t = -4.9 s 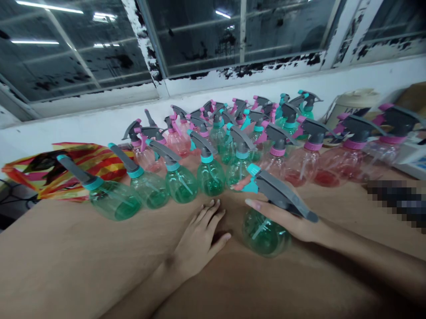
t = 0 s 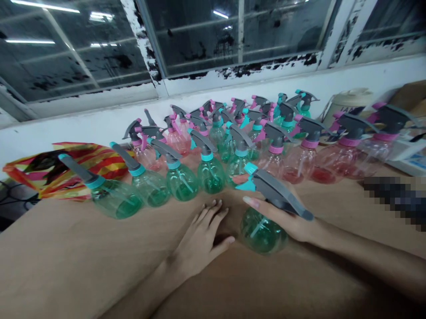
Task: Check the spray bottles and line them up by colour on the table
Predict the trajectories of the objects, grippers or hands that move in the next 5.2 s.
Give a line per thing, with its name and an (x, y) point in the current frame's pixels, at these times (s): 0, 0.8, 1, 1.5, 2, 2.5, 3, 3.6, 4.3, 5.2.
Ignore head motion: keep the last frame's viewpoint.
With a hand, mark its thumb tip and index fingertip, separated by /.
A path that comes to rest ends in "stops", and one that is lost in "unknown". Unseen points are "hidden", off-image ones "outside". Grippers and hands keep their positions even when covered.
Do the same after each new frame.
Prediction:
green spray bottle with grey and teal head: (265, 219) (68, 280) (56, 256) (80, 210) (76, 200) stops
green spray bottle with grey and teal head: (111, 192) (111, 192) (111, 192) (112, 202) (105, 227) (177, 261) (272, 244) (266, 228) (261, 211) (253, 206)
left hand: (232, 238)/(229, 210) (99, 293)/(92, 252) (65, 274)/(61, 245) (85, 222)/(80, 206) (70, 229)/(43, 213) (173, 317)/(159, 243) (279, 292)/(260, 220) (248, 243)/(237, 199) (221, 217)/(227, 206) (229, 226)/(232, 210)
right hand: (245, 200)/(236, 181) (62, 288)/(80, 214) (87, 232)/(109, 203) (91, 209)/(109, 189) (81, 241)/(110, 213) (165, 290)/(181, 236) (270, 264)/(254, 191) unknown

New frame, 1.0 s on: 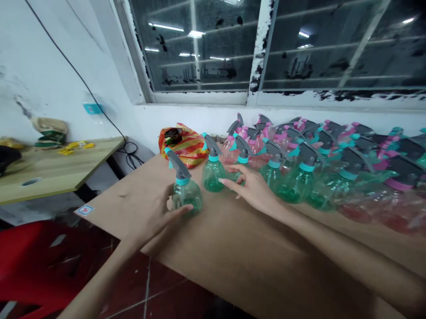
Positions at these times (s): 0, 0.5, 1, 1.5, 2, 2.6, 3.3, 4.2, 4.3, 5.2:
green spray bottle with grey and teal head: (186, 190) (189, 167) (189, 159) stops
green spray bottle with grey and teal head: (214, 169) (213, 170) (215, 185) (283, 232) (400, 262) (397, 245) (394, 227) (384, 219) (383, 220) (410, 236)
left hand: (190, 204)/(185, 185) (193, 176)/(187, 165) (188, 177)/(173, 160) (279, 272)/(264, 213) (398, 315)/(373, 237) (343, 255)/(331, 209) (309, 219)/(314, 212) (312, 231)/(315, 218) (312, 231)/(314, 218) (318, 252)/(309, 226)
right hand: (221, 181)/(225, 168) (206, 169)/(212, 160) (208, 186)/(217, 177) (283, 247)/(288, 215) outside/(411, 202) unknown

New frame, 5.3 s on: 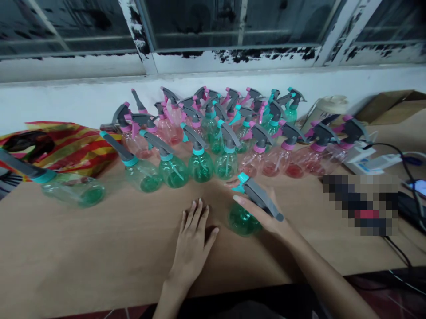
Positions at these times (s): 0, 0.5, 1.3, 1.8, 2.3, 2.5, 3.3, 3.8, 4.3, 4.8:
right hand: (237, 199)/(231, 190) (240, 201)/(236, 191) (240, 203)/(233, 188) (239, 203)/(233, 183) (237, 200)/(233, 194) (239, 197)/(237, 201) (235, 205)/(231, 182) (235, 202)/(230, 187) (233, 201)/(234, 194) (231, 204)/(229, 189)

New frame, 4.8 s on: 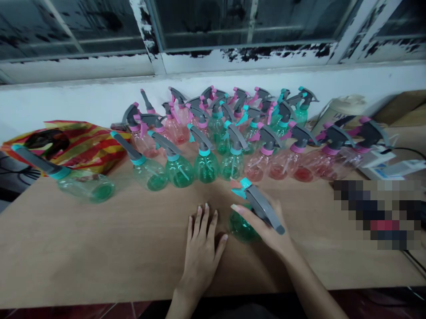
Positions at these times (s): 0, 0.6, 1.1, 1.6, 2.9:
green spray bottle with grey and teal head: (248, 216) (247, 218) (240, 220) (238, 222) (237, 229)
right hand: (235, 207)/(234, 191) (236, 205)/(235, 199) (230, 205)/(226, 192) (228, 202)/(231, 204) (228, 214)/(230, 203)

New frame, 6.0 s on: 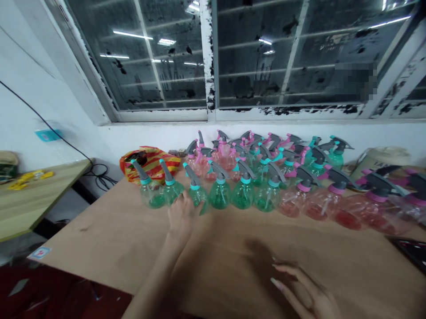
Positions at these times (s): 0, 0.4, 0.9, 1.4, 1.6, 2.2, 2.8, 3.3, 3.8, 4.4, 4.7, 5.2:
green spray bottle with grey and teal head: (197, 197) (211, 241) (284, 268) (308, 256) (311, 258) (306, 254) (309, 256) (307, 254) (308, 253) (297, 247) (295, 244) (296, 243)
left hand: (198, 201)/(190, 194) (212, 247)/(203, 231) (283, 288)/(265, 253) (270, 273)/(264, 245) (253, 261)/(249, 238) (256, 261)/(251, 238) (256, 260)/(250, 238) (256, 260)/(250, 238) (257, 260)/(251, 238) (259, 260)/(251, 238) (261, 258)/(254, 235) (261, 259)/(254, 235)
right hand: (280, 279)/(274, 269) (250, 267)/(249, 225) (269, 248)/(266, 228) (296, 246)/(286, 222) (300, 253)/(287, 226) (295, 247)/(284, 227) (296, 243)/(290, 239) (293, 244)/(286, 222) (295, 245)/(288, 218) (290, 236)/(283, 218) (287, 234)/(281, 218) unknown

